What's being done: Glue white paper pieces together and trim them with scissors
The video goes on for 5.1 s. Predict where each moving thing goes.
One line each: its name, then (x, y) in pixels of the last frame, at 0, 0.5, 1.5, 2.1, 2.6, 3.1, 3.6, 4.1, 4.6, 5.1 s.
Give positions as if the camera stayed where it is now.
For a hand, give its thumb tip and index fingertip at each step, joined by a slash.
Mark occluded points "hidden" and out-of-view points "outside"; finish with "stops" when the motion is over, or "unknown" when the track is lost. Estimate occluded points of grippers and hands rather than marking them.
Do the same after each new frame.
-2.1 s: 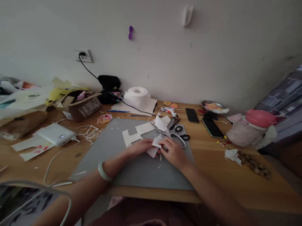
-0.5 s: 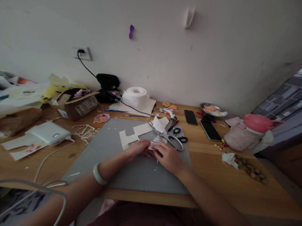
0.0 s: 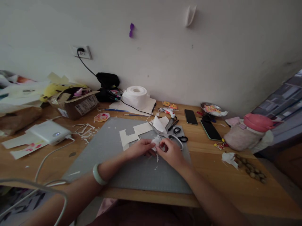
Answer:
small folded white paper piece: (155, 144) (155, 142) (151, 144) (154, 142) (144, 129) (142, 128) (140, 127) (130, 120) (150, 134) (149, 133)
large scissors with white-grey handles: (168, 137) (168, 137) (173, 130) (168, 132) (159, 140) (162, 140) (160, 156) stops
white tissue sheet: (159, 124) (159, 124) (160, 131) (156, 120) (144, 125) (146, 132) (148, 138) (144, 147) stops
left hand: (158, 145)/(157, 149) (157, 144)/(155, 148) (154, 143)/(150, 147) (155, 142)/(153, 144) (146, 130)/(147, 131) unknown
right hand: (157, 147)/(158, 147) (157, 145)/(157, 149) (177, 133)/(175, 137) (177, 136)/(167, 141) (174, 142)/(154, 150) (162, 150)/(161, 149) (163, 149)/(162, 152) (160, 132)/(162, 130) (156, 133)/(156, 130) (154, 134)/(153, 135)

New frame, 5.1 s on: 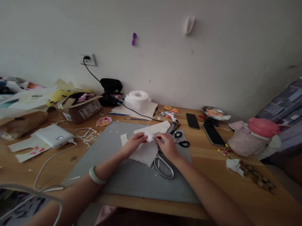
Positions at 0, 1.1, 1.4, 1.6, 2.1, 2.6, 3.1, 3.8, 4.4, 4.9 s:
small folded white paper piece: (150, 137) (154, 140) (143, 130) (140, 127) (151, 136) (150, 138) (151, 138) (149, 139) stops
left hand: (149, 136)/(149, 139) (152, 141)/(151, 144) (143, 130)/(143, 133) (140, 128)/(140, 131) (149, 136)/(149, 141) (149, 137)/(148, 141) (149, 139)/(149, 140) (148, 136)/(145, 136) (148, 136)/(146, 137) (151, 141)/(148, 136)
right hand: (155, 138)/(154, 139) (158, 132)/(158, 140) (156, 135)/(157, 142) (152, 141)/(154, 138) (154, 137)/(154, 142) (152, 140)/(153, 145) stops

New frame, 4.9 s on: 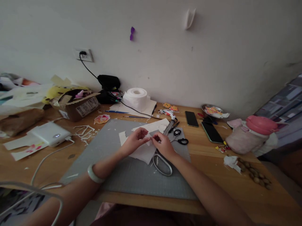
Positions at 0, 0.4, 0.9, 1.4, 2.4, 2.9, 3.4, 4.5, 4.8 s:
left hand: (149, 138)/(147, 134) (149, 135)/(147, 134) (150, 137)/(149, 140) (150, 138)/(148, 141) (149, 137)/(150, 136) (150, 138)/(150, 139) (151, 139)/(150, 141) (149, 137)/(144, 134) (148, 135)/(142, 133)
right hand: (151, 138)/(152, 141) (151, 138)/(152, 139) (150, 139)/(150, 140) (150, 139)/(151, 141) (149, 139)/(149, 142) (153, 136)/(152, 134) (156, 133)/(155, 136) (162, 133)/(159, 133) (163, 131)/(160, 130)

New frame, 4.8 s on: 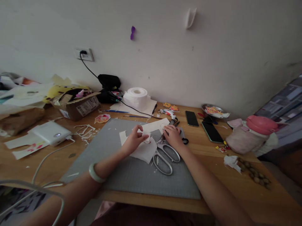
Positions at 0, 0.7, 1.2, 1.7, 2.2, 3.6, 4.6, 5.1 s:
small thin white paper scrap: (162, 129) (162, 129) (162, 129) (162, 130) (156, 132) (154, 135) (149, 135) (151, 137)
right hand: (163, 131)/(161, 130) (165, 131)/(160, 131) (162, 132)/(160, 129) (163, 133)/(160, 135) (159, 131)/(161, 128) (153, 135)/(155, 131) (151, 137)/(151, 141) (153, 134)/(151, 138)

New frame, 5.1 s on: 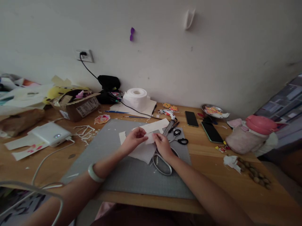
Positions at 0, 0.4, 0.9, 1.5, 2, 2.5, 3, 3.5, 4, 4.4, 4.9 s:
left hand: (148, 137)/(145, 134) (149, 135)/(147, 135) (148, 134)/(146, 135) (150, 137)/(146, 139) (149, 133)/(148, 138) (150, 135)/(147, 145) (150, 137)/(145, 146) (151, 139)/(147, 147) (149, 139)/(149, 143) (150, 139)/(147, 146) (150, 138)/(146, 149)

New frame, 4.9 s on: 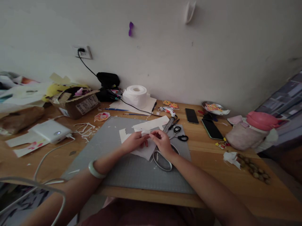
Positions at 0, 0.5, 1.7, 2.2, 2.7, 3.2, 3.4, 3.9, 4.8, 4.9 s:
left hand: (150, 135)/(146, 146) (151, 138)/(144, 144) (146, 129)/(145, 135) (149, 133)/(147, 136) (147, 131)/(148, 131) (148, 132)/(147, 130) (148, 131)/(147, 129) (145, 128)/(143, 132) (151, 135)/(146, 145) (151, 135)/(146, 146)
right hand: (150, 135)/(151, 136) (150, 134)/(151, 134) (148, 138)/(145, 139) (148, 138)/(148, 137) (146, 136)/(148, 143) (148, 133)/(149, 140) (148, 133)/(149, 140) (149, 135)/(149, 142) (148, 135)/(152, 142) (149, 134)/(151, 141)

